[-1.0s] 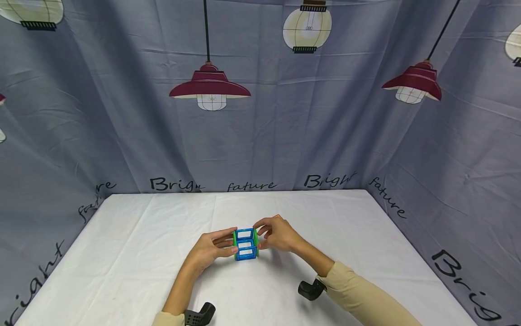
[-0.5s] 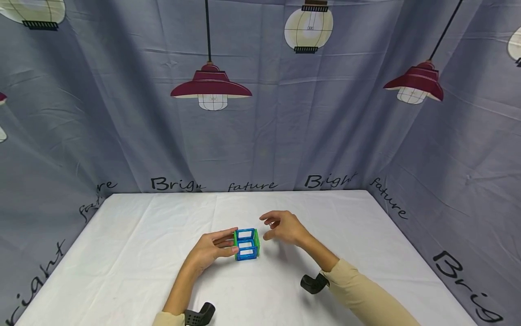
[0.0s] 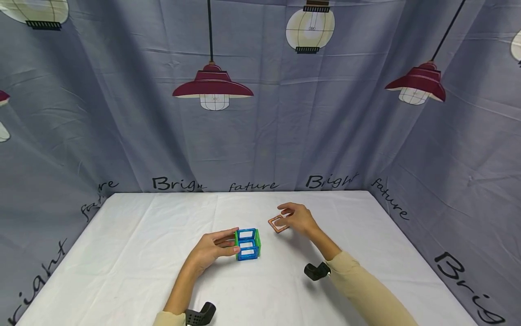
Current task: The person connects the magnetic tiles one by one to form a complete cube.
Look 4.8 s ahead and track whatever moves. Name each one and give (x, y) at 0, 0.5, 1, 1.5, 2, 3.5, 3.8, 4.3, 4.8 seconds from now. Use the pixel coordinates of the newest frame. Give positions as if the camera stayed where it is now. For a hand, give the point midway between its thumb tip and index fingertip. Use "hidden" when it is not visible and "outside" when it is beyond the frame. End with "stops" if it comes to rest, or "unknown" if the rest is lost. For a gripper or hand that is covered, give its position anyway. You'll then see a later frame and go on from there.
orange square magnetic tile: (278, 224) (278, 224) (279, 223) (279, 224) (277, 225) (248, 231) (247, 235) stops
right hand: (283, 215) (286, 218) (288, 224) (288, 225) (287, 226) (258, 234) (256, 236) stops

